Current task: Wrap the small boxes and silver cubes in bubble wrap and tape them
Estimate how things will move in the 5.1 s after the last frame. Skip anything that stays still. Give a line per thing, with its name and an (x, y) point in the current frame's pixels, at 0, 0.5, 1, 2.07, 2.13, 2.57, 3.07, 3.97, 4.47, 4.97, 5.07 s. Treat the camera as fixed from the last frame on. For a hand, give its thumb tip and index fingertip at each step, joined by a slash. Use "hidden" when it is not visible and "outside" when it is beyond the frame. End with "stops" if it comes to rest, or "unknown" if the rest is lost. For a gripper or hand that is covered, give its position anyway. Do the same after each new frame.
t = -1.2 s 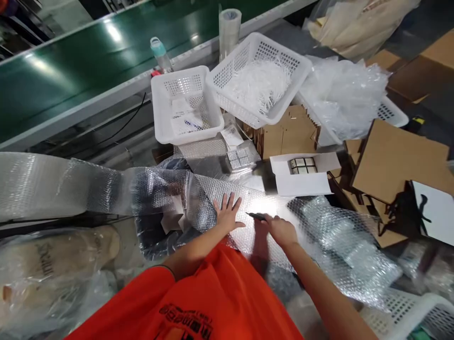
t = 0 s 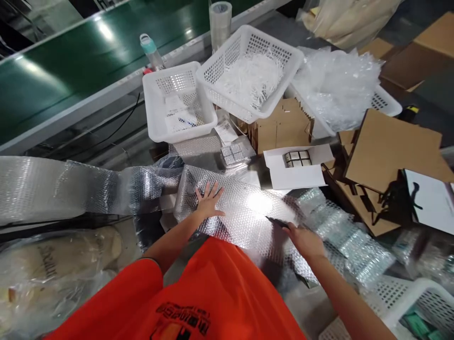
black utility knife: (281, 224) (271, 220) (271, 218) (299, 232) (302, 235) (305, 246) (319, 321) outside stops
long bubble wrap sheet: (216, 202) (211, 200) (214, 204) (210, 202) (207, 200) (207, 199) (209, 199) (212, 200) (209, 205) stops
pack of silver cubes: hidden hidden hidden (310, 268) (310, 268) (310, 268) (310, 268) (310, 268) (301, 261) stops
right hand: (286, 229)/(289, 229) (267, 222)/(270, 221) (268, 221)/(271, 220) (300, 238)/(304, 238) (303, 239)/(306, 240) (292, 248)/(288, 243) (303, 310)/(308, 318) (277, 254)/(283, 242) (298, 274)/(297, 246) (293, 268)/(308, 249) (293, 266)/(308, 249)

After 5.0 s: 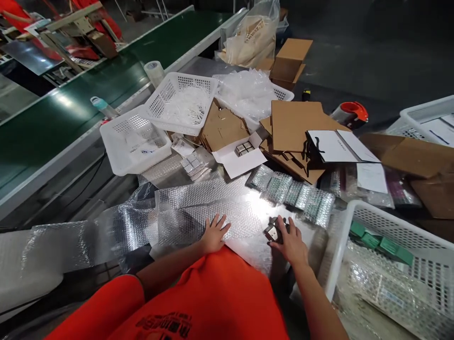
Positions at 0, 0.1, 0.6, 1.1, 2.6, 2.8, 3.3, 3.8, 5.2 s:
pack of silver cubes: (276, 230) (276, 229) (273, 227) (271, 229) (236, 213) (236, 214) (240, 218) (241, 218) (238, 214)
left hand: (224, 243)/(231, 224) (224, 243)/(231, 224) (224, 243)/(230, 224) (223, 246)/(230, 224) (217, 228)/(225, 223) (216, 227)/(223, 222) (238, 236)/(235, 205) (241, 231)/(241, 207) (235, 216)/(232, 221)
right hand: (273, 239)/(277, 217) (272, 238)/(278, 217) (268, 233)/(269, 219) (263, 231)/(268, 222) (230, 210)/(239, 207) (228, 211)/(238, 205) (276, 221)/(282, 218) (272, 220)/(271, 224) (234, 224)/(231, 224)

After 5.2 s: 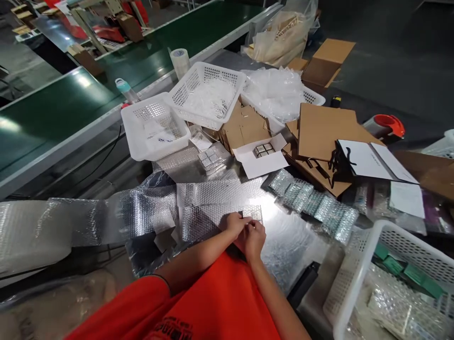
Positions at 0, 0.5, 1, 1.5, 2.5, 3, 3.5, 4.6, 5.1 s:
long bubble wrap sheet: (206, 210) (204, 211) (204, 211) (205, 210) (196, 211) (196, 209) (199, 206) (178, 203) (165, 207)
pack of silver cubes: (251, 216) (250, 220) (249, 222) (248, 220) (237, 215) (229, 222) (264, 223) (256, 220) (235, 214)
left hand: (247, 218)/(244, 222) (243, 218)/(243, 221) (242, 219)/(242, 223) (239, 220)/(239, 223) (248, 215)/(241, 223) (230, 212)/(226, 217) (255, 218)/(257, 220) (222, 225)/(224, 204) (224, 228)/(228, 227)
right hand: (246, 226)/(242, 226) (239, 238)/(236, 223) (255, 216)/(258, 216) (243, 218)/(253, 213) (242, 215)/(245, 214) (232, 221)/(240, 217) (259, 223)/(269, 225) (252, 220)/(270, 214) (234, 221)/(244, 214)

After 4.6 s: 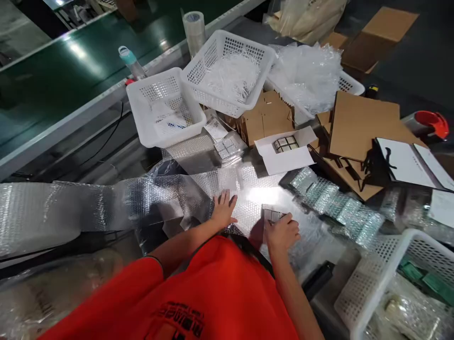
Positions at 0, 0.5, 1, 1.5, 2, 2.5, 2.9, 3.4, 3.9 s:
black utility knife: (318, 280) (318, 280) (318, 280) (318, 280) (318, 280) (320, 279) (281, 244) (264, 218) (286, 294)
long bubble wrap sheet: (192, 196) (176, 199) (178, 199) (189, 203) (194, 205) (187, 206) (182, 209) stops
pack of silver cubes: (275, 219) (252, 212) (269, 215) (288, 217) (288, 221) stops
left hand: (235, 220)/(238, 199) (238, 224)/(242, 223) (252, 225)/(260, 219) (238, 235)/(251, 221) (251, 238)/(263, 227) (253, 223)/(259, 214) (251, 222)/(260, 211) stops
right hand: (269, 218)/(289, 214) (250, 218)/(260, 211) (263, 217)/(286, 214) (277, 221)/(301, 216) (278, 231)/(301, 229) (314, 278)/(323, 285) (281, 253)/(275, 248) (266, 224)/(263, 227) (285, 297)/(278, 297)

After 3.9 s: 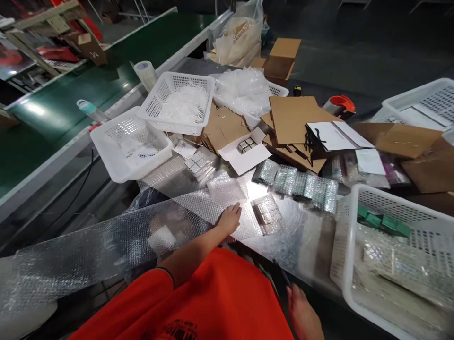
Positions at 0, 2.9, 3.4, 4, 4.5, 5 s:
black utility knife: (287, 281) (311, 250) stops
pack of silver cubes: (267, 213) (252, 218) (256, 216) (247, 223) (252, 222) (253, 217)
yellow tape dispenser: hidden outside (453, 300) (285, 237) (264, 240) (265, 244)
left hand: (237, 223)/(241, 209) (250, 218)/(257, 216) (257, 215)/(259, 212) (256, 224)/(258, 229) (250, 223)/(255, 208) (249, 220)/(259, 209)
right hand: (287, 285)/(283, 289) (400, 266)/(393, 254) unknown

